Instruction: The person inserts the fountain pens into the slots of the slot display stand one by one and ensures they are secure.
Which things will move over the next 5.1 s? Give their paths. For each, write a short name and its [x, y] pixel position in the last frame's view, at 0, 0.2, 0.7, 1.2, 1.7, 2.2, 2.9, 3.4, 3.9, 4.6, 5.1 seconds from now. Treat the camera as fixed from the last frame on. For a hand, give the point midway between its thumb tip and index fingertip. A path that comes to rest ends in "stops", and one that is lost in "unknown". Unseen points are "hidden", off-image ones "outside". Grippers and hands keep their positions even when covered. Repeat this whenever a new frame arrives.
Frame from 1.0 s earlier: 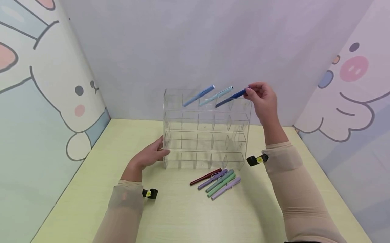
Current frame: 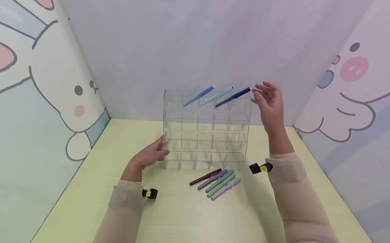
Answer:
right hand: [262, 87] [265, 91] [268, 107] [266, 124] [257, 135] [245, 153] [238, 176] [238, 184] [239, 184] [238, 184] [235, 185]

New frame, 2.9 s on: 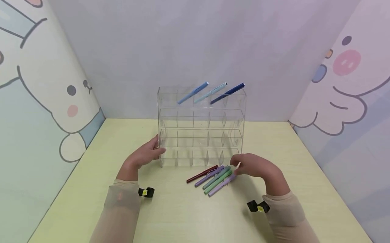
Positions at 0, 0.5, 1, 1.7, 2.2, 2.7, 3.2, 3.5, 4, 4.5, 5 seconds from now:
light lilac fountain pen: [222, 186] [223, 185] [222, 185] [221, 185] [219, 185] [218, 185] [218, 181] [220, 178] [223, 175] [225, 164] [230, 146]
right hand: [234, 172] [234, 180] [235, 180] [235, 180] [231, 181] [234, 185] [236, 181] [236, 176] [229, 170] [232, 157] [239, 139]

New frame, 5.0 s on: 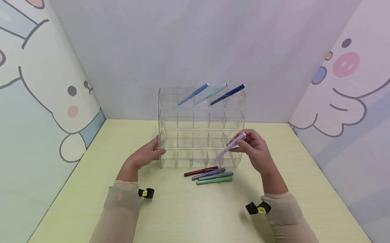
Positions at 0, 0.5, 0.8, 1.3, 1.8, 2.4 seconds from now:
light lilac fountain pen: [230, 147] [235, 136] [233, 132] [222, 114] [213, 105] [203, 111]
right hand: [239, 140] [248, 130] [247, 123] [237, 105] [227, 96] [215, 100]

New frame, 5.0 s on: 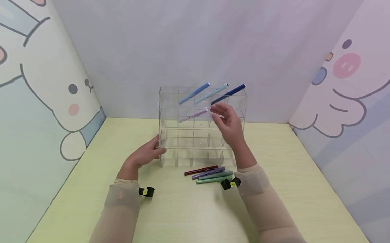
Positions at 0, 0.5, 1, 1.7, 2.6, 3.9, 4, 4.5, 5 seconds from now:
mint green fountain pen: [215, 180] [215, 180] [215, 180] [215, 180] [214, 180] [216, 179] [216, 178] [219, 174] [221, 167]
right hand: [214, 110] [226, 125] [229, 140] [229, 164] [229, 183] [233, 178] [231, 177] [224, 169] [225, 159]

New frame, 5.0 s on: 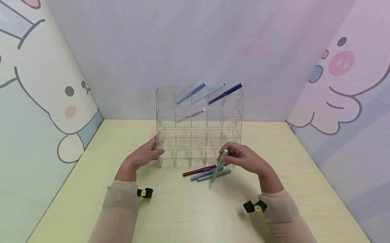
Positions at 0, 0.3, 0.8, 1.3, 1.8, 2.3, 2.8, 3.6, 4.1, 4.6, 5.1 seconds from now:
mint green fountain pen: [219, 166] [221, 156] [225, 142] [228, 135] [232, 128] [233, 116] [230, 107] [219, 110] [212, 112] [208, 114] [207, 115]
right hand: [223, 158] [227, 145] [237, 132] [243, 127] [248, 120] [250, 108] [246, 99] [233, 100] [226, 104] [222, 105] [220, 106]

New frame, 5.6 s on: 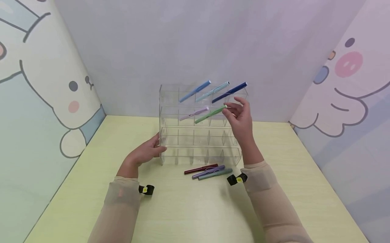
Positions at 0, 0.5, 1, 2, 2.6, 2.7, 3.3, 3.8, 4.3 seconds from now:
right hand: [230, 103] [242, 111] [247, 122] [235, 143] [225, 166] [225, 169] [224, 178] [229, 178] [231, 176]

